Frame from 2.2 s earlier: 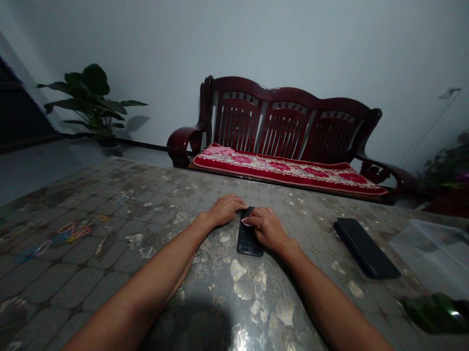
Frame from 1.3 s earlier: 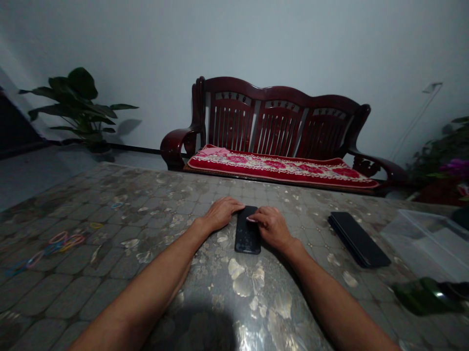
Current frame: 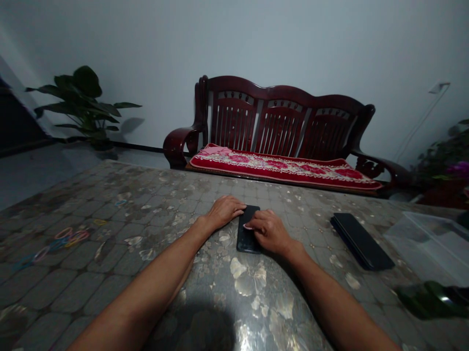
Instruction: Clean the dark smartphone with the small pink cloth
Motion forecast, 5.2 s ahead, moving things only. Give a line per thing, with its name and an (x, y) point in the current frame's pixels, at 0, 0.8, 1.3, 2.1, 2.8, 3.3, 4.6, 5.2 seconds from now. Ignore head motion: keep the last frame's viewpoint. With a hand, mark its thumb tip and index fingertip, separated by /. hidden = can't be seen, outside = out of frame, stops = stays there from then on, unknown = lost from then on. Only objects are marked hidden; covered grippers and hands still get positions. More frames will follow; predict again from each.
small pink cloth: (248, 227) (245, 226) (247, 238) (254, 228) (256, 231) (252, 237) (251, 228) (243, 240)
right hand: (255, 227)/(245, 229) (253, 227)/(242, 228) (254, 236)/(244, 241) (263, 230)/(252, 231) (265, 232)/(254, 233) (252, 239)/(251, 238) (251, 230)/(249, 231) (242, 246)/(244, 247)

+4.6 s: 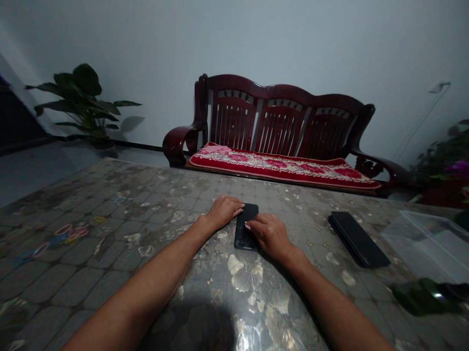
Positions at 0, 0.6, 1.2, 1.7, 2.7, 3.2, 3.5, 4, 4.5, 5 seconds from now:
small pink cloth: (248, 226) (241, 238) (244, 243) (255, 216) (249, 221) (248, 228) (253, 215) (249, 221) (247, 224) (250, 218)
right hand: (249, 228)/(247, 229) (240, 244)/(242, 244) (244, 246)/(246, 249) (256, 217)/(253, 217) (258, 220)/(248, 223) (256, 231)/(246, 236) (260, 217)/(250, 218) (254, 225)/(245, 226) (253, 228)/(243, 229) (254, 223)/(244, 224)

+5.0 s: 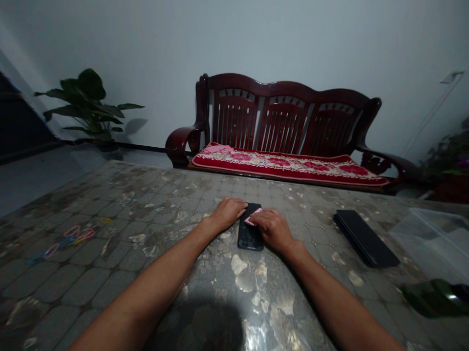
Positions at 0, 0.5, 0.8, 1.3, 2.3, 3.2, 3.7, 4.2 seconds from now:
dark smartphone: (251, 227) (250, 228) (250, 228) (250, 227) (250, 228) (250, 232) (257, 238) (253, 215)
small pink cloth: (253, 217) (255, 215) (249, 225) (257, 220) (259, 213) (255, 222) (256, 224) (265, 213)
left hand: (243, 211)/(247, 211) (246, 211)/(249, 211) (244, 211)/(249, 208) (245, 212)/(250, 208) (245, 212)/(250, 208) (232, 225)/(242, 215) (244, 240)/(262, 218) (248, 226)/(244, 210)
right hand: (257, 223)/(247, 223) (258, 217)/(251, 218) (256, 228)/(245, 231) (262, 225)/(251, 226) (265, 215)/(256, 215) (264, 226)/(253, 227) (266, 226)/(255, 226) (273, 216)/(265, 215)

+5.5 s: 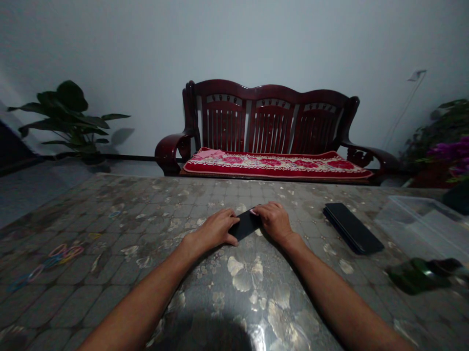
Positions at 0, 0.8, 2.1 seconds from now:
right hand: (260, 213)/(252, 214) (265, 217)/(256, 217) (269, 219)/(259, 219)

